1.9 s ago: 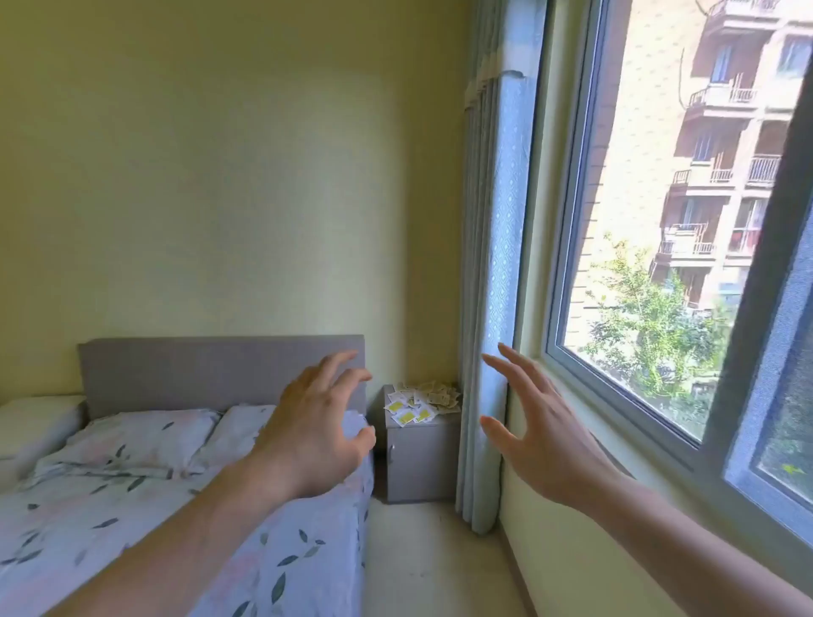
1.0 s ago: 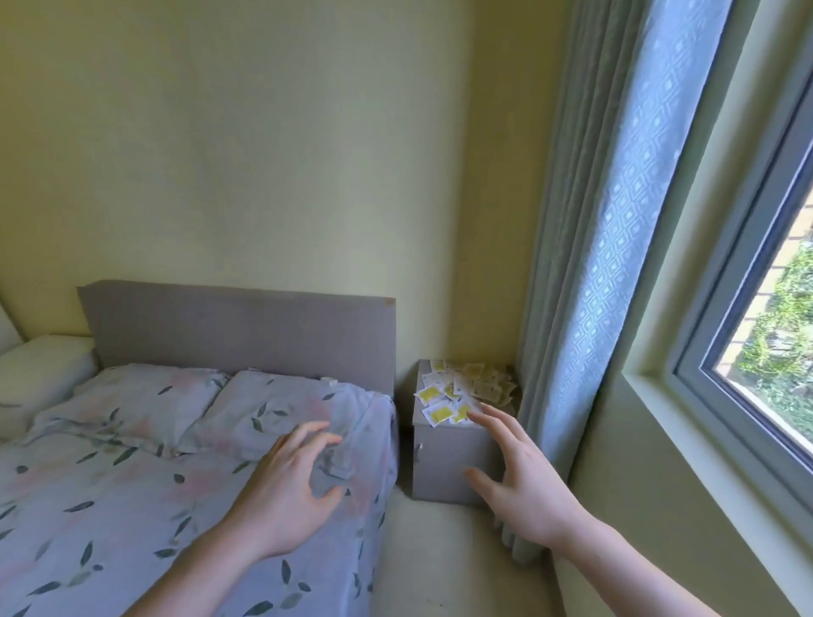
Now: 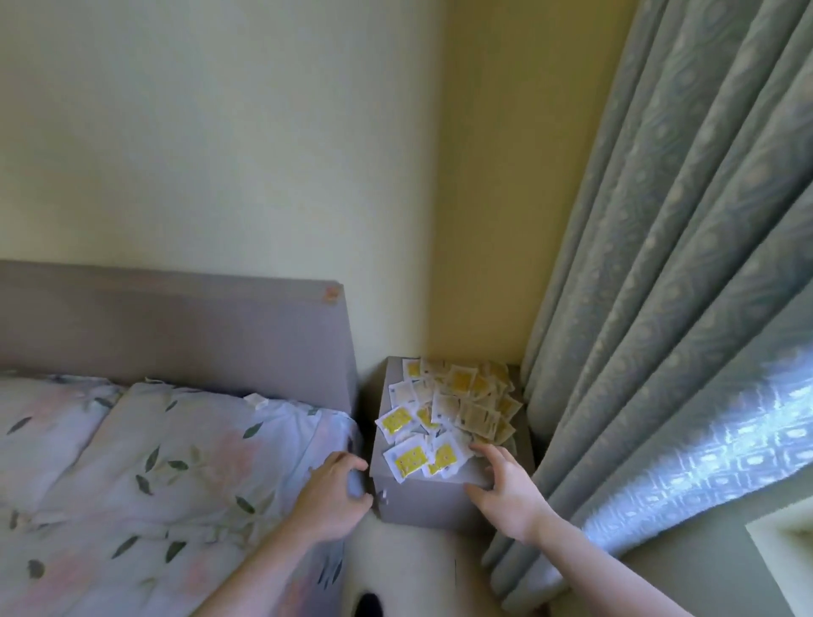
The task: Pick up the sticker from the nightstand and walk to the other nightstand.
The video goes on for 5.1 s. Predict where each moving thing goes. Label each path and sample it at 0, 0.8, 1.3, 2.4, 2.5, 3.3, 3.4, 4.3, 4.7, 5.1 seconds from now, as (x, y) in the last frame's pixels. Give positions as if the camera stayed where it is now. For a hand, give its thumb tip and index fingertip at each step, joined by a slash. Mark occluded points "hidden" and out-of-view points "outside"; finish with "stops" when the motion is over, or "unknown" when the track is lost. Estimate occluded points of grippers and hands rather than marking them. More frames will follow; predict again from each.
yellow sticker packets: (396, 421) (396, 421) (397, 419) (383, 414) (383, 415) (389, 440) (394, 447) (401, 459) (396, 448) (378, 449)
yellow sticker packets: (410, 459) (410, 459) (406, 461) (403, 462) (404, 462) (435, 456) (438, 464) (433, 469) (432, 457) (440, 443)
left hand: (374, 496)/(368, 467) (375, 414)/(372, 407) (393, 426)/(379, 419) (374, 401)/(375, 401) (374, 400)/(376, 401) (386, 414)/(390, 412) (398, 421)/(402, 417) (398, 433)/(393, 433) (390, 428)/(386, 437) (376, 431)/(374, 431)
right hand: (470, 490)/(471, 447) (428, 430)/(435, 420) (416, 441)/(432, 440) (413, 452)/(426, 447) (413, 452)/(425, 448) (449, 441)/(447, 439) (453, 450)/(454, 443) (449, 462)/(454, 463) (448, 448)/(446, 449) (451, 436)/(449, 435)

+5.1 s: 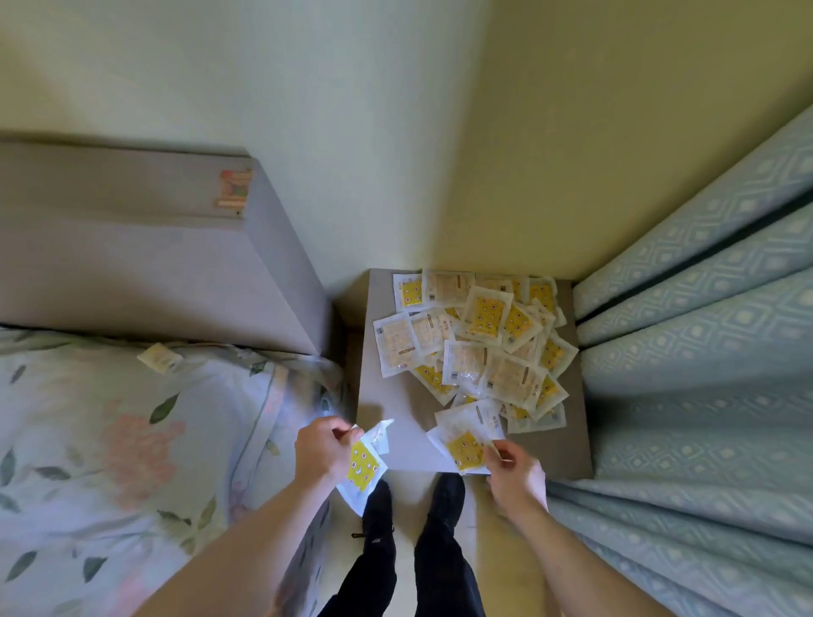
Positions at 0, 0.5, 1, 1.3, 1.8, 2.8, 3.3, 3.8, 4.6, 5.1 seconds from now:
yellow sticker packets: (363, 464) (363, 467) (359, 482) (339, 564) outside hidden hidden hidden hidden hidden
yellow sticker packets: (464, 445) (446, 451) (457, 454) (426, 499) outside hidden hidden hidden hidden hidden
left hand: (359, 432)/(354, 439) (344, 437)/(338, 452) (349, 442)/(331, 465) (315, 531)/(296, 565) outside unknown
right hand: (485, 449)/(483, 450) (468, 450)/(465, 454) (477, 451)/(476, 461) (451, 489)/(453, 502) outside unknown

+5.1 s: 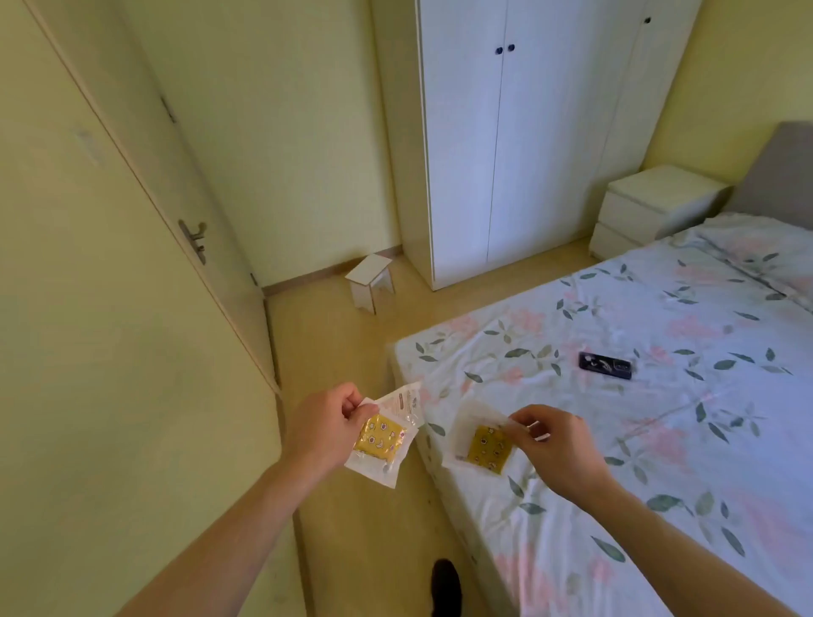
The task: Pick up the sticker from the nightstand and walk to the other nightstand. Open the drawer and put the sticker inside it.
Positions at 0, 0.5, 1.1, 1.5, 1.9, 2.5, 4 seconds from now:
yellow sticker packets: (382, 436) (328, 287) (318, 213) (355, 176) (398, 156) (480, 139) (596, 168)
yellow sticker packets: (484, 444) (393, 280) (358, 215) (388, 182) (428, 159) (501, 145) (637, 173)
left hand: (375, 400)/(356, 415) (321, 269)/(312, 274) (321, 203)/(312, 206) (359, 167)/(349, 168) (403, 150)/(394, 150) (489, 132)/(483, 132) (603, 167)/(600, 165)
right hand: (504, 421)/(506, 430) (405, 267)/(405, 271) (368, 206)/(370, 212) (398, 180)/(395, 178) (436, 156)/(434, 156) (510, 142)/(508, 143) (646, 173)/(644, 172)

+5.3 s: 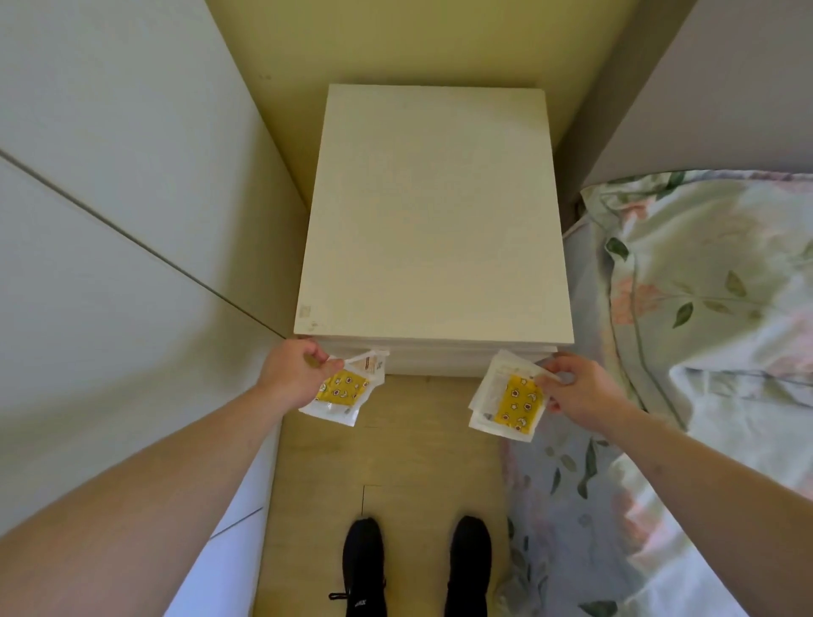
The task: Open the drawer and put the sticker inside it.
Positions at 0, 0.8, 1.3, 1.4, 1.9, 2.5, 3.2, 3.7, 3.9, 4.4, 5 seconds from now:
yellow sticker packets: (343, 388) (299, 522) (318, 567) (361, 532) (399, 450) (394, 485) (393, 463) stops
yellow sticker packets: (512, 399) (546, 554) (542, 567) (532, 532) (522, 501) (525, 523) (500, 494) (433, 457) (470, 471) (421, 440) (421, 440)
white nightstand drawer: (432, 351) (430, 427) (428, 453) stops
left hand: (343, 359)/(327, 368) (310, 491)/(288, 497) (333, 520)/(302, 522) (362, 476)/(334, 489) (405, 435)/(394, 458) (396, 454)/(398, 465) (347, 480)/(351, 470) (324, 489)/(330, 482) (325, 495)/(332, 487) (329, 501)/(336, 493) (442, 591)/(445, 541)
right hand: (539, 375)/(538, 380) (560, 514)/(562, 517) (565, 531)/(565, 536) (561, 501)/(560, 512) (550, 477)/(550, 488) (553, 500)/(553, 509) (526, 483)/(529, 497) (434, 454)/(456, 475) (468, 472)/(489, 489) (445, 466)/(460, 464) outside/(709, 517)

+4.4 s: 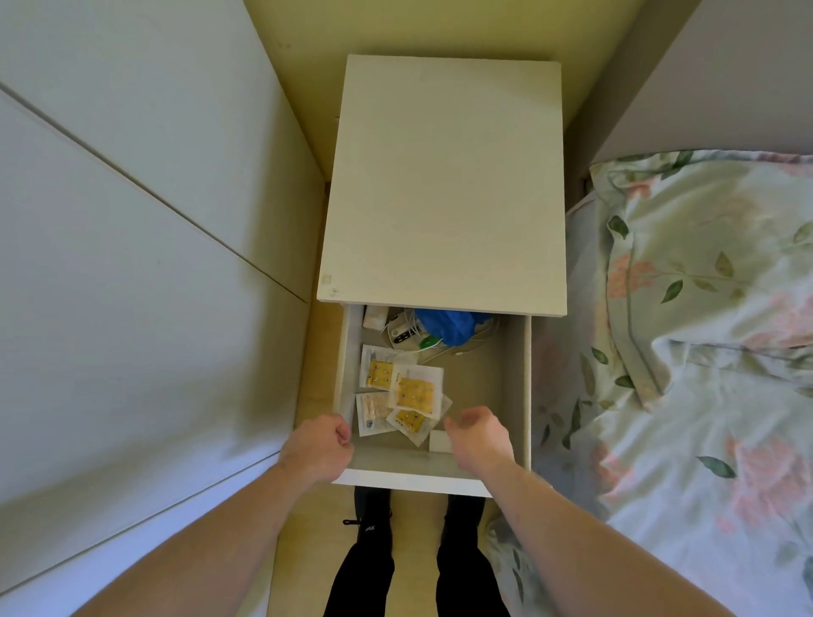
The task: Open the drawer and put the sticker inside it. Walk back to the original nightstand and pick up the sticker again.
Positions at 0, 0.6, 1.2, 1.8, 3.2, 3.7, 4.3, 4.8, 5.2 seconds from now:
left hand: (348, 439)/(354, 433) (437, 486)/(441, 456) unknown
right hand: (446, 415)/(458, 414) (609, 523)/(635, 447) unknown

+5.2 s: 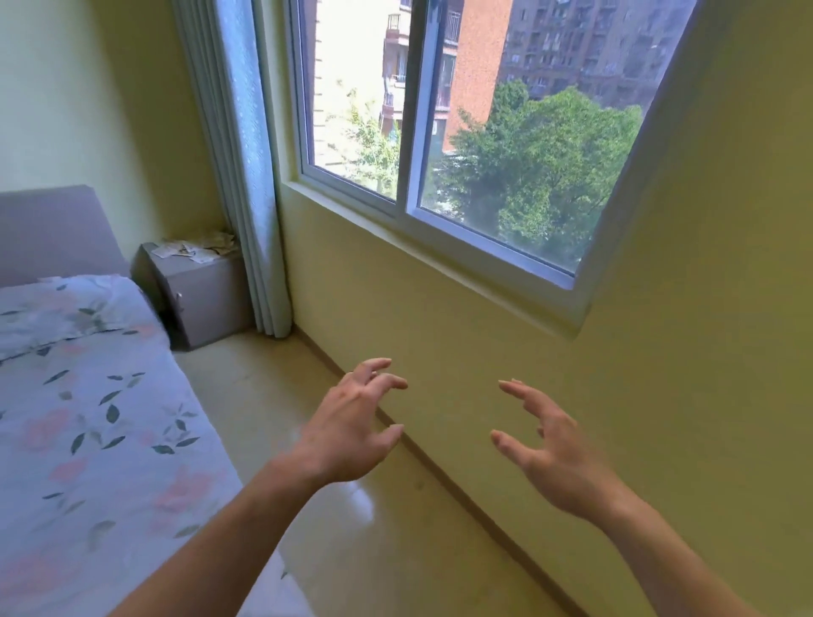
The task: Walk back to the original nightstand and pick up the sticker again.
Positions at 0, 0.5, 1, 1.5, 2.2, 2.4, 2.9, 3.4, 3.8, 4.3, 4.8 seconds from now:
clear sticker packet with printed back: hidden hidden hidden hidden (193, 244) (193, 244) (193, 244) (193, 244) (193, 241) (167, 242) (167, 249)
left hand: (403, 425)/(405, 383) (309, 340)/(298, 315) (236, 260)/(228, 244) (219, 207)/(215, 196) (157, 193)/(152, 184) (169, 181)/(165, 175) (172, 194)/(171, 193) (187, 229)/(181, 233) (190, 243)/(186, 243) (158, 241)/(156, 245) (156, 249)/(155, 246)
right hand: (490, 436)/(497, 380) (395, 308)/(382, 277) (306, 233)/(296, 214) (264, 202)/(257, 190) (202, 180)/(197, 173) (203, 180)/(200, 176) (206, 203)/(207, 203) (206, 223)/(209, 224) (212, 241)/(221, 244) (217, 237)/(214, 236) (217, 244)/(224, 246)

